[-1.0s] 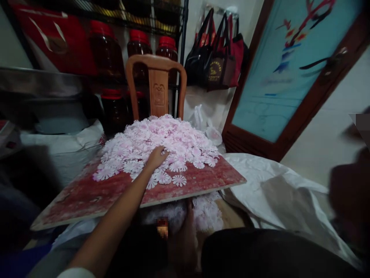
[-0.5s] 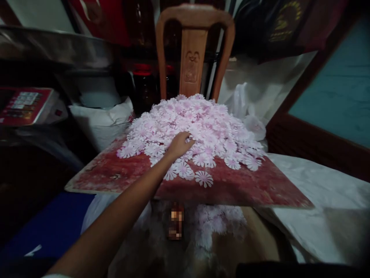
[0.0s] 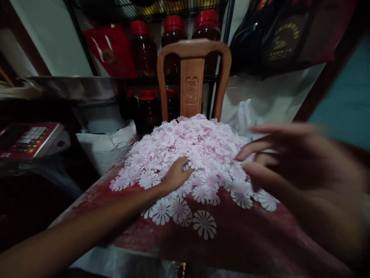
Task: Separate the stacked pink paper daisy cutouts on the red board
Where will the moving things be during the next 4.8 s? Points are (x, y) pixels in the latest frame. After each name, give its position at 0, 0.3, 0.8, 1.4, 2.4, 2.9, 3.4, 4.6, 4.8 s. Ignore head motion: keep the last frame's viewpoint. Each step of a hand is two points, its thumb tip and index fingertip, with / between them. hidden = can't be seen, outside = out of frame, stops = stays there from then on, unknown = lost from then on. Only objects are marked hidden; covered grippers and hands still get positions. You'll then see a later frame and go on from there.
right hand: (236, 166)/(235, 147) (204, 159)/(204, 154) (201, 163)/(204, 166) (197, 171)/(197, 170) (198, 171)/(198, 171) (198, 171)/(198, 171) (198, 171)/(198, 171) (197, 171)/(198, 171) (199, 172)/(196, 165)

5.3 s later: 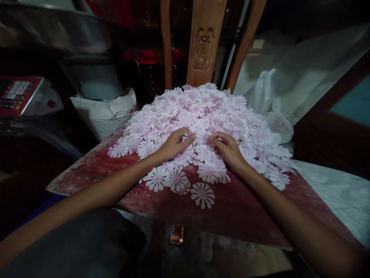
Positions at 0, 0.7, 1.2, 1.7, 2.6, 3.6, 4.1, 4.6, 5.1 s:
pink paper daisy cutout stack: (200, 138) (201, 141) (197, 140) (197, 137) (197, 137) (196, 141) (196, 140) (193, 138) (192, 138)
left hand: (196, 137)/(190, 144) (201, 143)/(195, 146) (204, 144)/(198, 144) (206, 144)/(195, 140) (205, 145)/(196, 146) (205, 147)/(199, 144) (199, 140)/(195, 145) stops
right hand: (209, 138)/(209, 143) (205, 142)/(206, 144) (199, 147)/(200, 144) (198, 146)/(200, 143) (199, 145)/(201, 140) (199, 148)/(200, 144) (202, 146)/(199, 143) (198, 134)/(197, 135) (198, 138)/(197, 136)

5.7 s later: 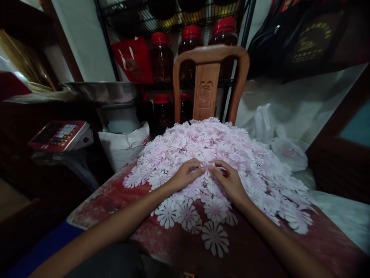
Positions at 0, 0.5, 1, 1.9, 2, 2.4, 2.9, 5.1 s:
left hand: (206, 169)/(206, 174) (205, 171)/(206, 172) (203, 167)/(202, 163) (205, 175)/(206, 165) (205, 175)/(206, 168) (203, 171)/(202, 168) (203, 171)/(201, 169) (204, 173)/(201, 174)
right hand: (211, 168)/(211, 165) (217, 168)/(217, 165) (210, 173)/(212, 164) (209, 174)/(209, 171) (209, 173)/(209, 170) (206, 175)/(208, 165) (204, 177)/(207, 180) (206, 177)/(209, 159)

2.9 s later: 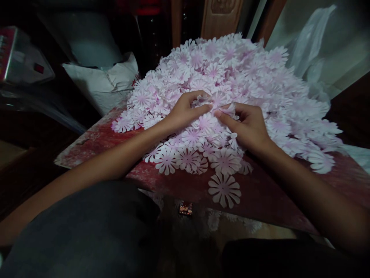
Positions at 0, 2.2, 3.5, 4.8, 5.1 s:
pink paper daisy cutout stack: (217, 102) (213, 104) (211, 110) (211, 104) (214, 104)
left hand: (214, 106)/(211, 104) (215, 110)/(210, 112) (217, 116)/(212, 112) (218, 111)/(207, 112) (219, 113)/(207, 114)
right hand: (216, 114)/(218, 118) (218, 114)/(226, 88) (215, 120)/(217, 114) (215, 114)/(217, 108) (220, 112)/(221, 114)

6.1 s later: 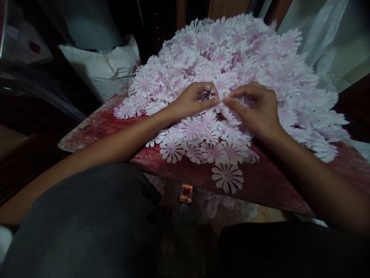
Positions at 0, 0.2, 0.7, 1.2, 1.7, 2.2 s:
left hand: (226, 103)/(217, 101) (226, 101)/(217, 102) (223, 100)/(215, 100) (222, 102)/(219, 91) stops
right hand: (226, 100)/(228, 99) (226, 100)/(228, 99) (233, 93)/(237, 93) stops

